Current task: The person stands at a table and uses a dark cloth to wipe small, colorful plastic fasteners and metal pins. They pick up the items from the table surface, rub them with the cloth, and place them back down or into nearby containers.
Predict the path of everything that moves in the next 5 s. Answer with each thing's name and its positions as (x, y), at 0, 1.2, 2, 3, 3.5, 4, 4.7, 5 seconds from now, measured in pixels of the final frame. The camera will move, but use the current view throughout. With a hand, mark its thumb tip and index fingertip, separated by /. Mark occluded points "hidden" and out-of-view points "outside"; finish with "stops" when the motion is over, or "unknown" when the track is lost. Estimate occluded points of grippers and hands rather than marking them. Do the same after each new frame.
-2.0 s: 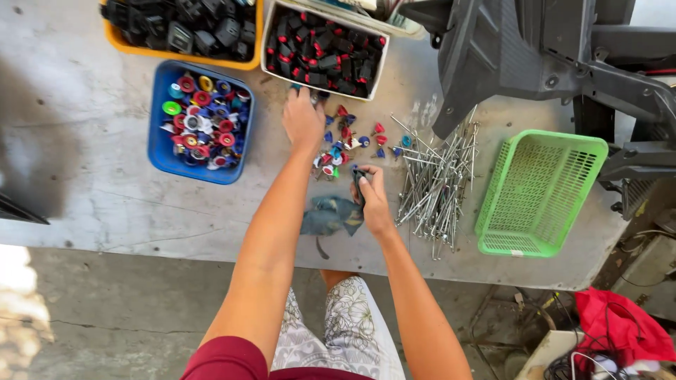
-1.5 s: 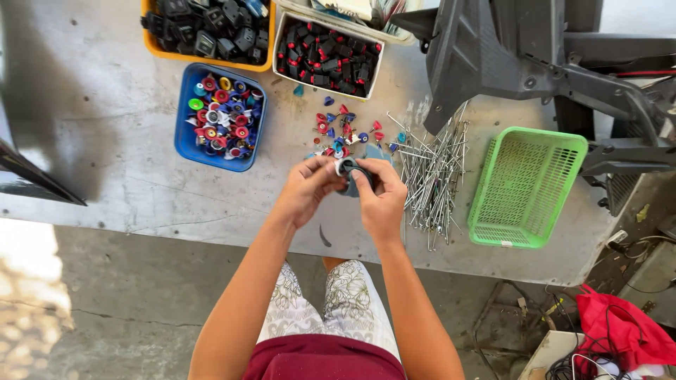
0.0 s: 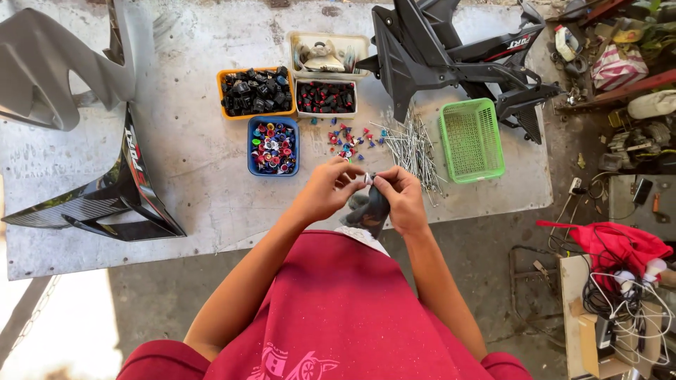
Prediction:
dark blue-gray cloth: (369, 209) (342, 189) (357, 171) (352, 205) (376, 181) (351, 178) (332, 178) (354, 171)
silver-white fastener: (368, 179) (266, 163) hidden hidden hidden hidden hidden hidden
teal fastener: (314, 121) (314, 121) (331, 134) (356, 166) (361, 166) (340, 166) (284, 162) hidden
left hand: (361, 186)/(364, 174) (269, 165)/(264, 167) (331, 142)/(329, 133) (352, 173)/(355, 169) (352, 158)/(356, 166) (338, 168)/(346, 161) (281, 167)/(288, 160) (304, 141)/(302, 136)
right hand: (375, 178)/(375, 176) (356, 175)/(353, 169) (364, 165)/(362, 160) (366, 177)/(355, 170) (382, 168)/(378, 156) (340, 174)/(337, 155) (340, 165)/(339, 167) (367, 159)/(362, 164)

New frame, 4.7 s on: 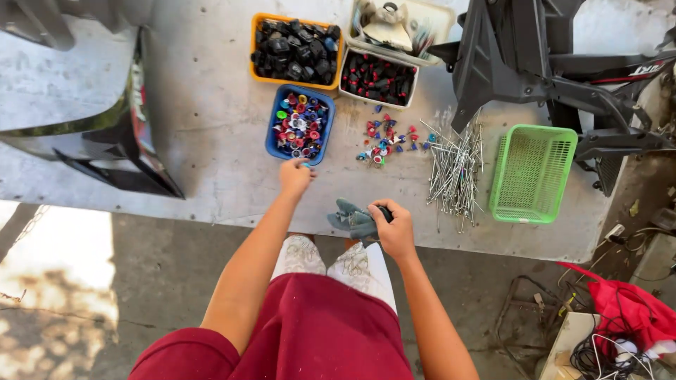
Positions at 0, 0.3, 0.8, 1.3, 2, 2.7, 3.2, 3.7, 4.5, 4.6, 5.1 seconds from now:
dark blue-gray cloth: (356, 221) (383, 204) (399, 205) (413, 186) (348, 272) (369, 276) (355, 263) (359, 258) (377, 238) (375, 229) (396, 247)
red fastener: (371, 132) (371, 132) (365, 145) (400, 187) (349, 235) (359, 254) (349, 248) (282, 161) hidden hidden hidden
light blue fastener: (361, 157) (361, 157) (361, 157) (361, 157) (361, 157) (361, 157) (361, 157) (361, 157) (354, 172) (364, 180) (395, 218)
left hand: (302, 168)/(312, 161) (334, 142)/(333, 136) (362, 147)/(362, 146) (389, 181)/(391, 185) (348, 218)/(348, 223) (368, 244)/(368, 225) (355, 241)/(370, 226) (290, 160)/(290, 163) (357, 176)/(355, 171) (367, 186)/(365, 179) (394, 213)/(394, 207)
right hand: (370, 208)/(367, 210) (402, 194)/(394, 199) (401, 202)/(397, 195) (401, 191)/(403, 186) (355, 247)/(346, 244) (373, 268)/(378, 253) (362, 238)/(370, 237) (363, 228)/(365, 241) (384, 224)/(380, 219) (380, 219)/(379, 215) (405, 228)/(406, 230)

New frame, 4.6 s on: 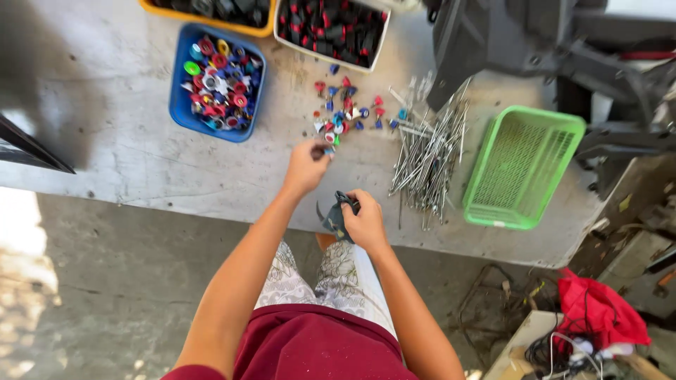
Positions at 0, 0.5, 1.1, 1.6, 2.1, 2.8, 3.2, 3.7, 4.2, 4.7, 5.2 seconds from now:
dark blue-gray cloth: (337, 217) (333, 283) (287, 317) (236, 335) (251, 313) (250, 267) (286, 196) (317, 206) (363, 179) (308, 300) (254, 323)
light blue fastener: (328, 152) (341, 247) (288, 296) (226, 353) (276, 234) (188, 133) (195, 68) hidden hidden hidden hidden
red fastener: hidden hidden hidden hidden hidden hidden (321, 113) (324, 115) (328, 116) (290, 252) (249, 276)
left hand: (333, 160)/(332, 149) (341, 222)/(343, 209) (288, 265)/(307, 248) (237, 314)/(257, 274) (283, 217)/(288, 200) (226, 121)/(212, 113) (225, 67)/(202, 57) (330, 96)/(320, 81) (331, 125)/(334, 108) (289, 266)/(290, 251) (255, 284)/(256, 268)
right hand: (344, 206)/(343, 199) (350, 253)/(351, 260) (317, 287)/(309, 280) (271, 301)/(270, 300) (273, 275)/(270, 273) (243, 245)/(239, 235) (314, 198)/(302, 203) (335, 210)/(331, 196) (360, 178)/(358, 169) (301, 270)/(286, 272) (252, 299)/(254, 274)

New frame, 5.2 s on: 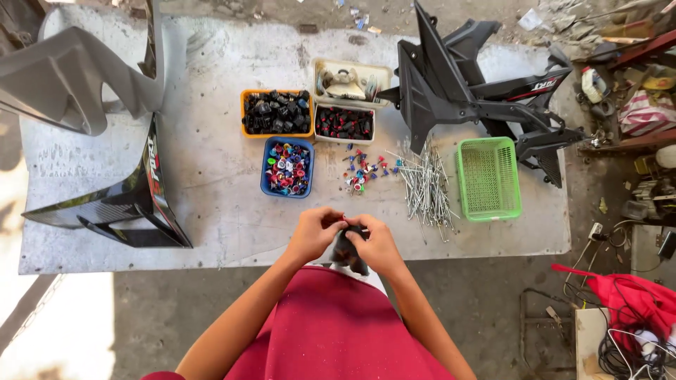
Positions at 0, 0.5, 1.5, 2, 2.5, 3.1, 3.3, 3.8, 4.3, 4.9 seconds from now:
dark blue-gray cloth: (349, 250) (378, 237) (431, 207) (413, 196) (369, 218) (376, 225) (381, 214) (394, 203) (396, 189) (379, 198)
red fastener: (344, 218) (366, 217) (438, 169) (325, 194) hidden hidden hidden hidden hidden hidden
silver-white fastener: hidden hidden hidden (353, 178) (353, 178) (349, 186) (362, 200) (385, 197) (385, 168) (367, 176)
left hand: (346, 226)/(345, 218) (368, 226)/(368, 213) (437, 174)/(434, 174) (332, 188)/(328, 190) (321, 181)/(316, 179) (349, 189)/(346, 185) (363, 204)/(360, 200) (388, 201)/(382, 199) (389, 173)/(386, 166) (379, 180)/(372, 169)
right hand: (346, 236)/(344, 223) (372, 237)/(372, 230) (434, 175)/(432, 177) (424, 172)/(419, 166) (379, 213)/(374, 210) (387, 226)/(388, 220) (386, 215)/(383, 212) (395, 197)/(393, 195) (398, 171)/(395, 169) (391, 173)/(389, 166)

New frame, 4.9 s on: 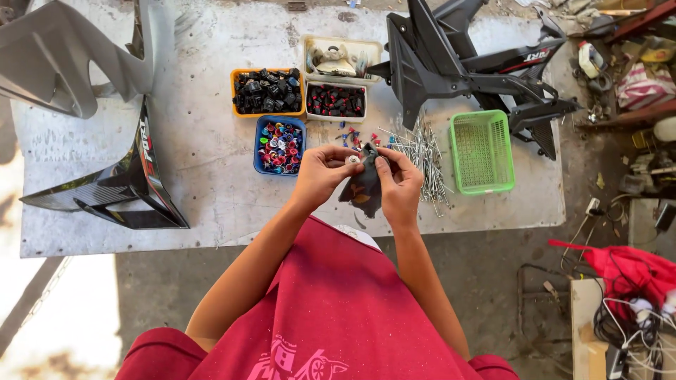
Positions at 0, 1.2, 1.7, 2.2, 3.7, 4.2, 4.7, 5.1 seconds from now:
dark blue-gray cloth: (363, 185) (412, 180) (407, 179) (384, 176) (361, 200) (364, 168) (353, 173) (347, 178)
silver-white fastener: (352, 161) (395, 151) (409, 143) (374, 155) hidden hidden hidden hidden
small dark fastener: hidden hidden hidden hidden (341, 160) (357, 173) (354, 165) (350, 159)
left hand: (364, 165)/(357, 154) (396, 159)/(398, 149) (409, 146)/(413, 136) (372, 160)/(375, 150) (341, 163)/(340, 162) (356, 171)/(356, 172) (352, 164)/(352, 166) (350, 160)/(349, 155)
right hand: (376, 158)/(373, 150) (415, 155)/(410, 151) (408, 150)/(406, 150) (381, 158)/(378, 156) (369, 194)/(369, 189) (363, 170)/(359, 167) (357, 162)/(354, 160) (353, 165)/(349, 162)

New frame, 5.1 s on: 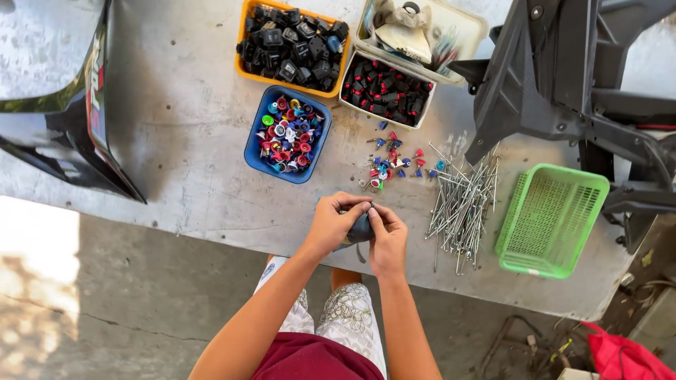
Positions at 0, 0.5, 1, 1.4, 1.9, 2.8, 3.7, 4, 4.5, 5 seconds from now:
dark blue-gray cloth: (358, 227) (341, 220) (336, 221) (360, 229) (385, 233) (400, 218) (370, 208) (355, 229) (358, 229) (400, 245)
small dark fastener: (371, 205) (345, 205) hidden hidden hidden hidden hidden hidden hidden hidden
dark blue fastener: hidden hidden hidden (387, 158) (383, 164) (396, 211) (363, 198) (356, 206) hidden hidden
left hand: (370, 206)/(371, 197) (342, 207)/(343, 206) (311, 170)/(315, 175) (357, 184)/(357, 179) (374, 168)/(375, 163) (388, 214)/(391, 209) (362, 207)/(371, 189) (350, 212)/(358, 206) (319, 183)/(313, 170) (383, 192)/(387, 179)
right hand: (372, 209)/(369, 203) (347, 210)/(347, 210) (345, 205)/(345, 205) (375, 222)/(373, 222) (409, 227)/(411, 221) (402, 215)/(399, 212) (366, 205)/(366, 198) (363, 204)/(361, 216) (382, 213)/(381, 218) (412, 236)/(412, 229)

